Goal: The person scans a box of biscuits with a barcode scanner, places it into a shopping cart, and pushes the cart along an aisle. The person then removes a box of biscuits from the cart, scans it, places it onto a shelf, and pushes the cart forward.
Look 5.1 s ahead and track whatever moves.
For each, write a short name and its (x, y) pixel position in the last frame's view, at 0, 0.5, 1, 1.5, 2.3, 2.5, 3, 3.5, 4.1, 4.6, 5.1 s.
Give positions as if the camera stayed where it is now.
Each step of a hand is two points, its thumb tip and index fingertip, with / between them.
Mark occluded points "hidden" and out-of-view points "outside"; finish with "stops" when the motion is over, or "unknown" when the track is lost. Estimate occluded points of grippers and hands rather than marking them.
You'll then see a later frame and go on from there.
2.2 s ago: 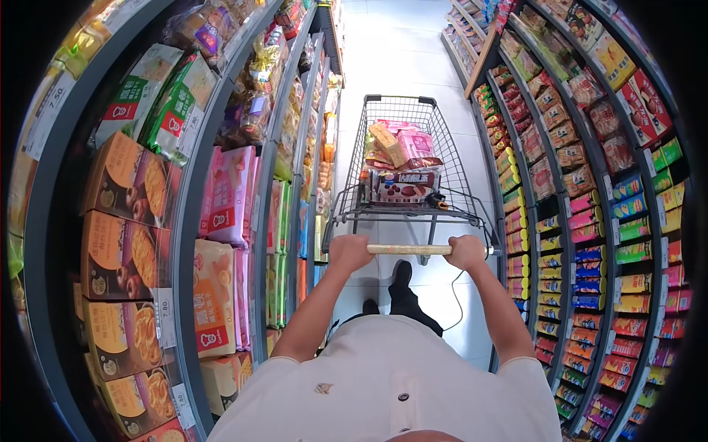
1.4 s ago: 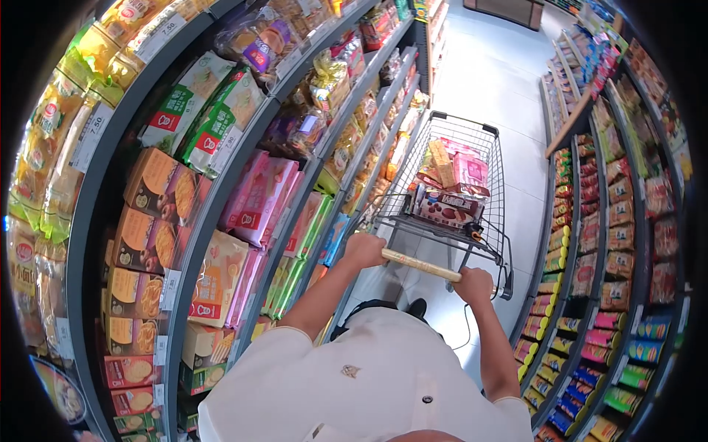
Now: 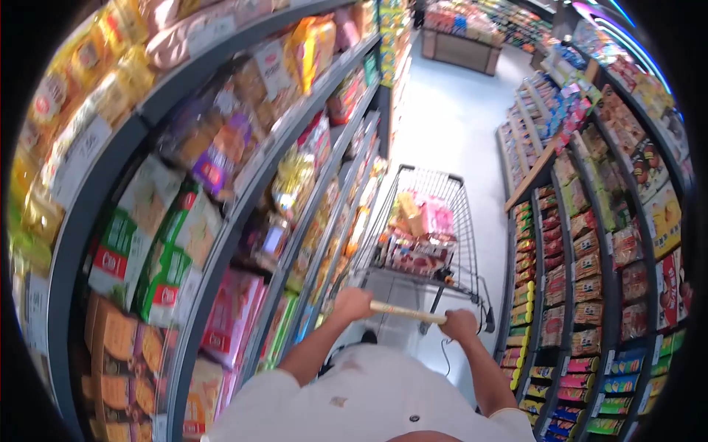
wire shopping cart: (418, 252) (418, 235) (410, 223) (414, 205) (430, 177) (435, 173) (440, 169) (439, 158) (429, 144) (430, 137) (432, 130)
left hand: (373, 310)/(366, 303) (372, 289)/(366, 287) (377, 275)/(371, 270) (384, 251)/(379, 249) (398, 220)/(392, 218) (401, 216)/(395, 215) (401, 213)/(393, 209) (399, 200)/(392, 196) (403, 178)/(399, 175) (409, 170)/(405, 167) (413, 160)/(409, 159)
right hand: (441, 324)/(448, 322) (439, 307)/(447, 305) (442, 294)/(450, 293) (450, 269)/(456, 268) (456, 234)/(464, 234) (458, 228)/(466, 229) (457, 227)/(463, 227) (454, 215)/(459, 216) (456, 195)/(462, 195) (461, 185)/(466, 185) (464, 175)/(468, 174)

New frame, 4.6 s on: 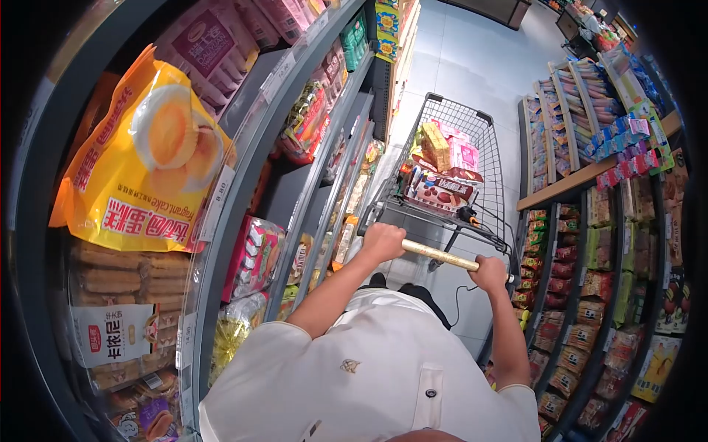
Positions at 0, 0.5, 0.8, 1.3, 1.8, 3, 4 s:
wire shopping cart: (444, 185) (449, 167) (456, 153) (469, 136) (476, 127) (463, 86) (460, 69)
left hand: (402, 246)/(397, 241) (410, 227)/(406, 224) (419, 211)/(412, 207) (425, 186)/(418, 183) (431, 172)/(422, 171) (435, 122)/(431, 119) (439, 98)/(434, 98)
right hand: (471, 269)/(478, 267) (479, 250)/(485, 249) (484, 234)/(491, 232) (489, 209)/(495, 207) (492, 197)/(496, 194) (494, 144)/(499, 144) (493, 124)/(498, 124)

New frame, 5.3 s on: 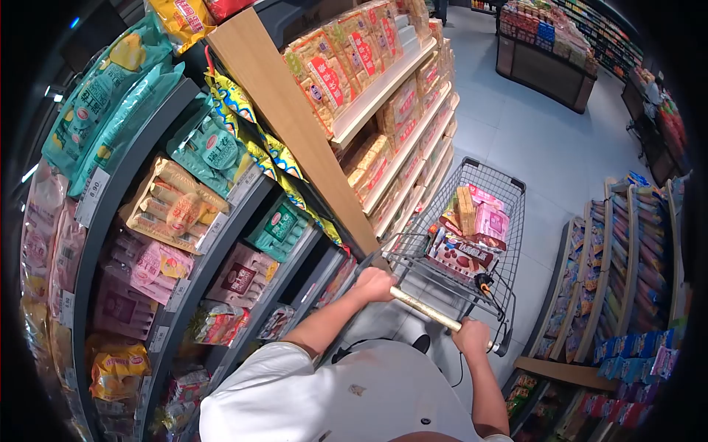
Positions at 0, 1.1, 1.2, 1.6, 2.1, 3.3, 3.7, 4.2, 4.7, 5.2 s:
wire shopping cart: (462, 248) (439, 256) (436, 257) (423, 266) (440, 298) (453, 347) (457, 353) (459, 357) (448, 361) (422, 371)
left hand: (394, 294)/(387, 289) (386, 300)/(380, 294) (384, 302)/(377, 295) (367, 311)/(367, 304) (365, 326)/(360, 315) (348, 356)/(345, 348) (351, 364)/(346, 356) (352, 370)/(347, 362) (348, 371)/(344, 364) (336, 376)/(331, 369)
right hand: (455, 330)/(463, 328) (447, 335)/(457, 333) (445, 337)/(454, 335) (432, 347)/(442, 346) (425, 366)/(433, 364) (412, 397)/(415, 394) (414, 404)/(417, 402) (415, 407)/(419, 405) (410, 410)/(415, 406) (396, 418)/(402, 415)

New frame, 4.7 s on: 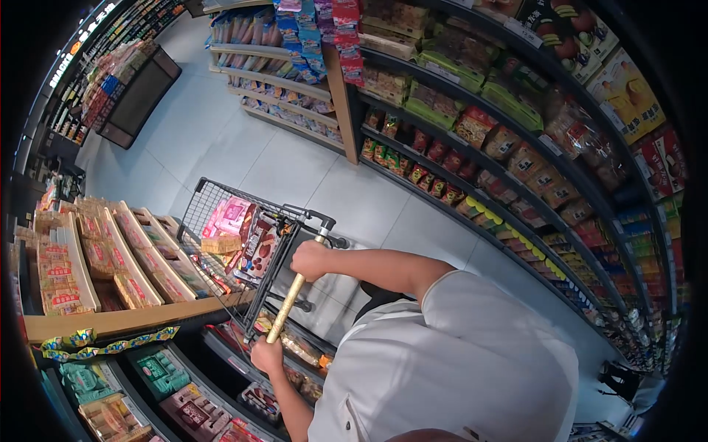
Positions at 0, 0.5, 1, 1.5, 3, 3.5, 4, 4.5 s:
wire shopping cart: (252, 242) (254, 266) (260, 289) (270, 302) (325, 305) (351, 298) (344, 334) (356, 364)
left hand: (276, 339)/(267, 342) (281, 351)/(273, 355) (293, 364)/(285, 367) (300, 372)/(293, 376) (340, 389)/(332, 395) (363, 389)/(355, 395) (383, 394)/(375, 397) (393, 403)/(387, 405)
right hand: (312, 275)/(309, 270) (322, 290)/(319, 284) (333, 307)/(334, 300) (345, 321)/(345, 312) (387, 337)/(385, 331) (412, 334)/(409, 329) (425, 335)/(425, 327) (433, 345)/(434, 337)

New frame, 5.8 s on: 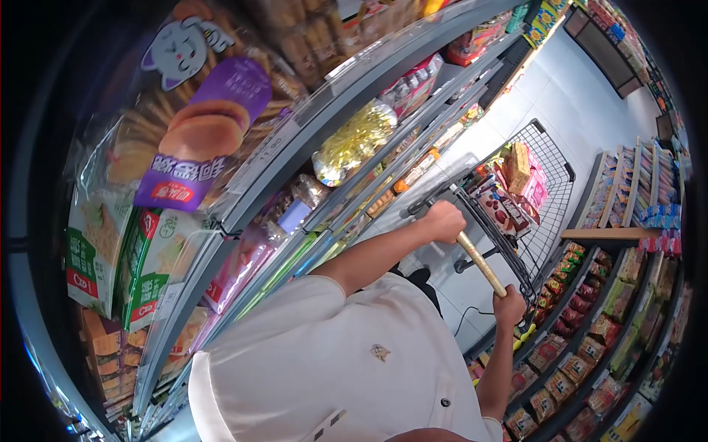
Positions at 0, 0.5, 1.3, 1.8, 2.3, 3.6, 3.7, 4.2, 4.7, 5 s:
wire shopping cart: (501, 206) (490, 220) (488, 257) (478, 268) (457, 276) (386, 293) (383, 295) (371, 303) (365, 315) (362, 321)
left hand: (450, 237)/(448, 231) (433, 248)/(432, 242) (427, 282)/(425, 274) (424, 299)/(419, 292) (407, 307)/(403, 301) (343, 324)/(342, 318) (339, 325)/(339, 319) (328, 333)/(326, 327) (320, 342)/(317, 337) (316, 348)/(313, 342)
right hand: (498, 291)/(505, 296) (485, 301)/(493, 305) (481, 323)/(488, 327) (478, 334)/(484, 338) (463, 343)/(470, 346) (408, 362)/(415, 366) (405, 363)/(412, 367) (392, 369)/(398, 375) (383, 377)/(388, 383) (378, 382)/(384, 386)

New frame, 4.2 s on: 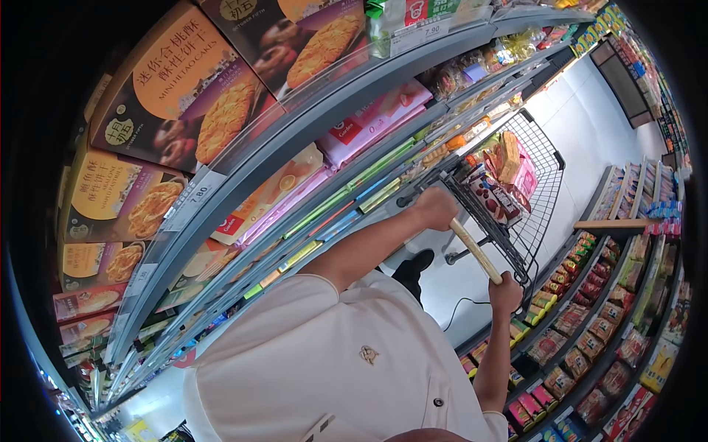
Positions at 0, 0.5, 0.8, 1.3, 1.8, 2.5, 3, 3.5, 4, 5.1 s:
wire shopping cart: (493, 190) (488, 201) (485, 207) (486, 227) (479, 248) (465, 262) (439, 266) (417, 272) (401, 278) (368, 326)
left hand: (445, 224)/(441, 218) (434, 236)/(430, 230) (428, 243)/(424, 237) (423, 257)/(419, 250) (422, 274)/(417, 266) (410, 286)/(404, 278) (385, 293)/(381, 284) (361, 298)/(357, 290) (334, 306)/(333, 298) (314, 338)/(310, 330)
right hand: (496, 277)/(502, 283) (485, 289)/(491, 294) (479, 295)/(486, 300) (476, 305)/(483, 310) (476, 314)/(484, 318) (465, 326)/(473, 329) (443, 334)/(451, 338) (420, 343)/(427, 347) (391, 353)/(402, 354) (374, 377)/(382, 380)

